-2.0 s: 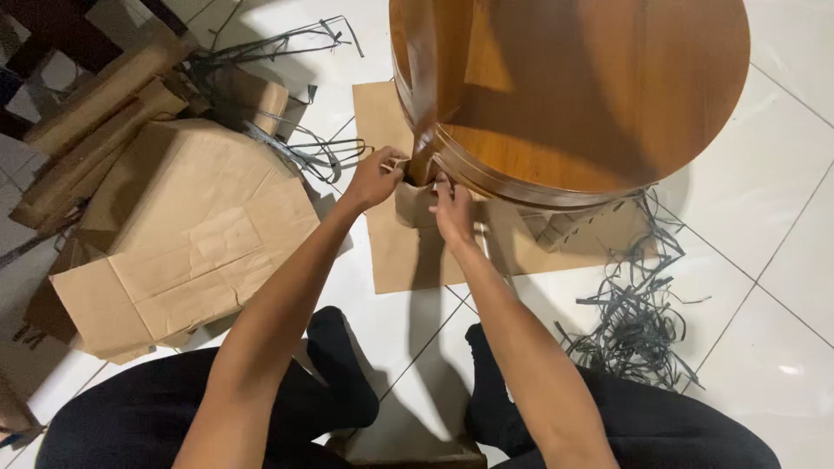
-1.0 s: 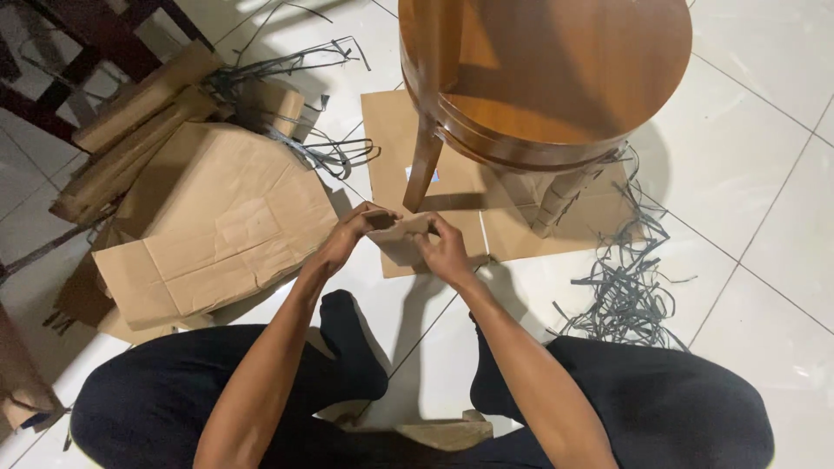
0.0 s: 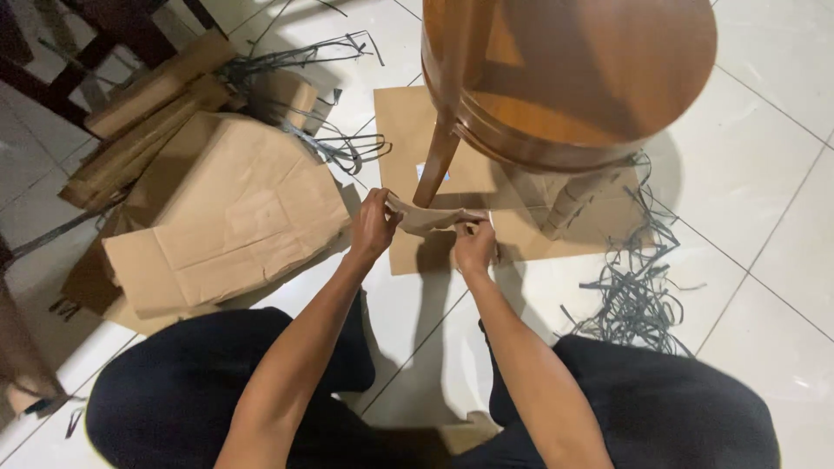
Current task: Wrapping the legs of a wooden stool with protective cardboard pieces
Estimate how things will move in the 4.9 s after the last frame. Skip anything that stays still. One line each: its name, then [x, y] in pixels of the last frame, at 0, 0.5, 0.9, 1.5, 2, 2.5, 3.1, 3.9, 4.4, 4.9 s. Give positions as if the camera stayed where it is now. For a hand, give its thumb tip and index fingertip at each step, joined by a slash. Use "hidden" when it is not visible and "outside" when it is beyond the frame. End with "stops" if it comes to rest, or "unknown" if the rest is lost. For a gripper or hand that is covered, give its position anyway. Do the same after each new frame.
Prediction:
round wooden stool: [558, 72] [558, 72] [558, 72] [558, 72] [558, 72] [556, 75] [571, 74] [569, 96] [563, 76] [555, 95]
small cardboard piece: [430, 219] [436, 180] [441, 176] [438, 180] [439, 182] [441, 168] [466, 196] [474, 227] [465, 218] [466, 215]
flat cardboard sheet with sticker: [495, 193] [495, 193] [495, 193] [495, 193] [495, 193] [491, 200] [498, 201] [489, 212] [467, 214] [467, 214]
left hand: [399, 216]/[393, 204] [420, 176]/[420, 147] [442, 186]/[435, 156] [440, 195]/[430, 162] [453, 169]/[457, 136] [453, 168]/[449, 146] [489, 180]/[478, 151] [479, 221]/[468, 177] [464, 225]/[446, 207] [466, 221]/[461, 203]
right hand: [457, 217]/[463, 213] [462, 187]/[471, 181] [460, 181]/[470, 169] [425, 183]/[436, 178] [437, 174]/[438, 176] [613, 126]/[602, 177] [658, 97]/[637, 128] [662, 156]/[642, 161] [478, 248]/[485, 230] [471, 227]/[478, 219]

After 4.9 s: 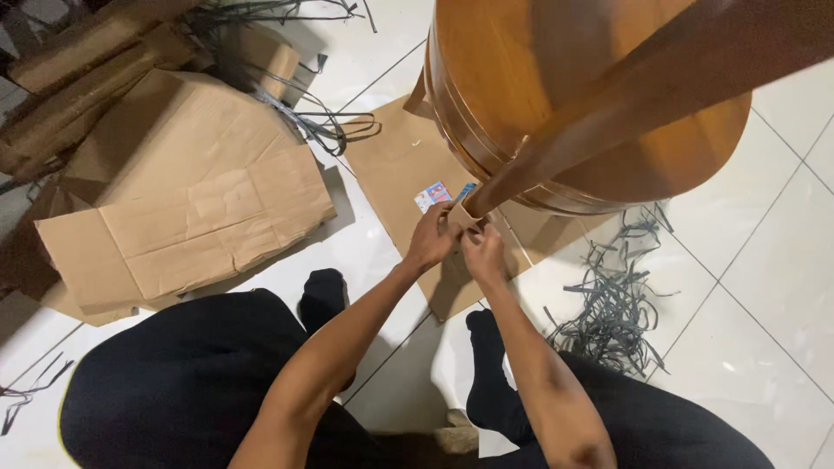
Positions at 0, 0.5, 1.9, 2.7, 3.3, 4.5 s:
small cardboard piece: [461, 219] [468, 224] [475, 221] [478, 223] [468, 224] [468, 224]
dark plastic tie string: hidden hidden [544, 311] [558, 273] [475, 217] [458, 208]
left hand: [461, 227]/[457, 206] [461, 226]/[464, 216] [484, 219]/[475, 191] [494, 218]/[484, 191] [484, 219]/[474, 195] [453, 204]/[458, 200]
right hand: [465, 232]/[473, 222] [456, 244]/[464, 244] [545, 308]/[547, 309] [594, 234]/[588, 234] [475, 220]/[473, 210] [469, 219]/[466, 201]

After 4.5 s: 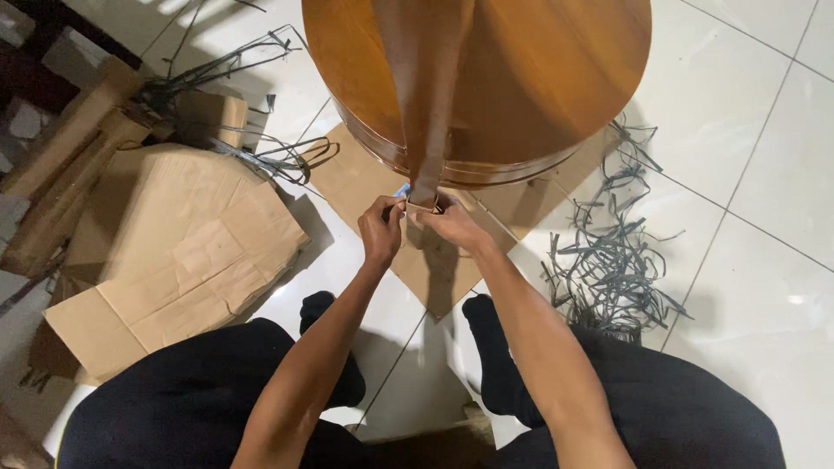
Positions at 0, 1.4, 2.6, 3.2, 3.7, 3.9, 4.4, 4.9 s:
dark plastic tie string: [405, 208] [410, 258] [418, 257] [411, 249] [413, 233] [421, 228] [420, 220] [417, 213]
left hand: [399, 206]/[403, 200] [403, 254]/[405, 253] [412, 261]/[413, 258] [412, 254]/[413, 257] [412, 232]/[410, 222] [416, 227]/[413, 222] [411, 226]/[416, 211] [379, 213]/[380, 222]
right hand: [418, 217]/[412, 199] [423, 245]/[416, 244] [424, 238]/[425, 237] [419, 246]/[406, 240] [421, 240]/[409, 235] [430, 234]/[422, 229] [427, 227]/[427, 227] [458, 206]/[447, 210]

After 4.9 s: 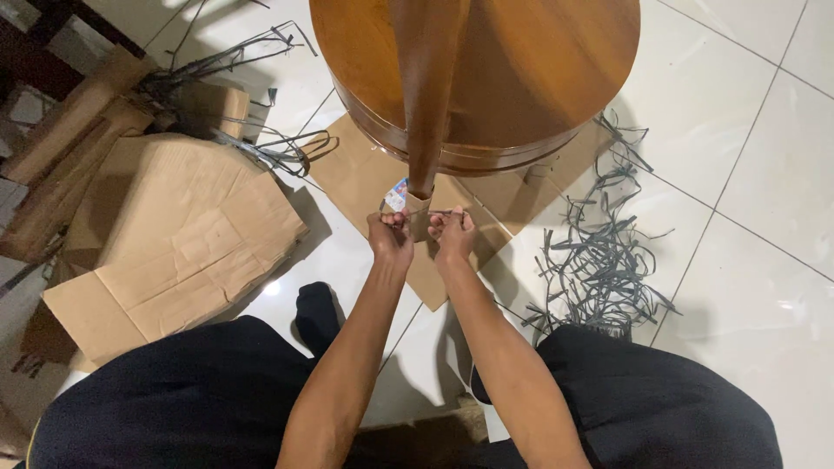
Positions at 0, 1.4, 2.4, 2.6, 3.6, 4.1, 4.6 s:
left hand: [382, 212]/[383, 220] [417, 224]/[417, 226] [426, 221]/[417, 219] [428, 223]/[419, 219] [416, 223]/[420, 220] [421, 229]/[419, 222] [414, 225]/[411, 220]
right hand: [460, 208]/[449, 211] [435, 221]/[436, 230] [435, 227]/[435, 225] [430, 225]/[431, 223] [427, 227]/[424, 224] [430, 225]/[426, 224] [428, 232]/[430, 223]

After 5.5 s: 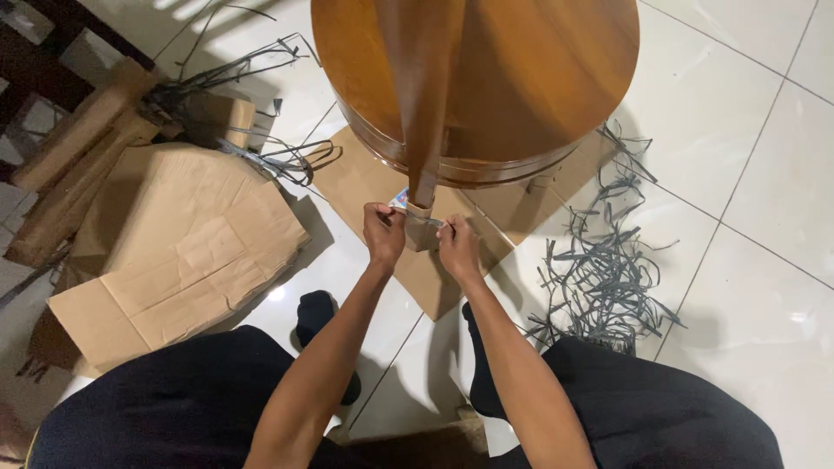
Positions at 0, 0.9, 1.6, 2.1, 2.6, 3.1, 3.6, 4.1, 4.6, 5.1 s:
dark plastic tie string: hidden hidden [547, 265] [494, 228] [446, 244] [400, 230] [400, 261] [409, 251] [420, 253] [420, 246]
left hand: [400, 211]/[389, 209] [405, 302]/[401, 294] [431, 309]/[427, 303] [411, 267]/[410, 264] [400, 207]/[400, 217] [396, 217]/[398, 215] [397, 239]/[397, 244] [412, 239]/[415, 240] [418, 240]/[418, 240] [420, 242]/[420, 239]
right hand: [446, 224]/[441, 229] [472, 256]/[472, 257] [543, 276]/[549, 275] [507, 222]/[504, 223] [439, 213]/[442, 214] [434, 243]/[427, 232] [434, 242]/[428, 245] [412, 254]/[405, 258] [431, 244]/[426, 248] [428, 245]/[422, 251]

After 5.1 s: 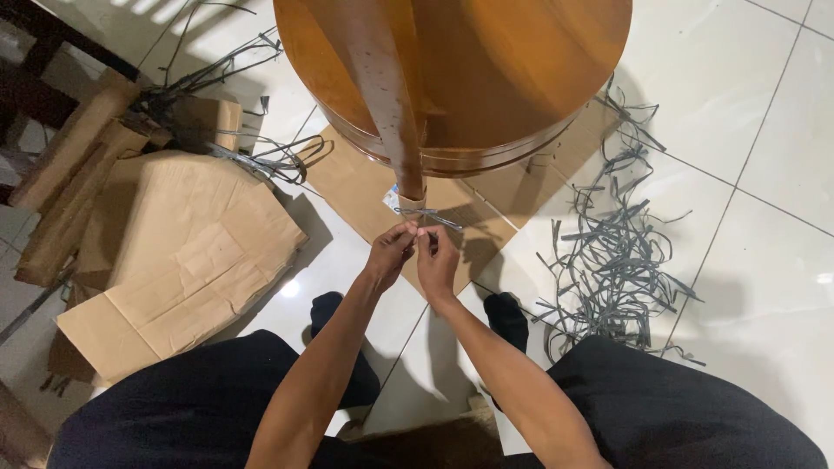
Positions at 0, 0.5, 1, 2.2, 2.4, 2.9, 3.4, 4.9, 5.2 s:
right hand: [423, 232]/[418, 238] [428, 232]/[420, 234] [422, 229]/[422, 228] [442, 213]/[444, 211] [444, 212]/[448, 208] [426, 229]/[431, 210] [426, 224]/[427, 228] [420, 227]/[417, 231] [418, 226]/[416, 234]

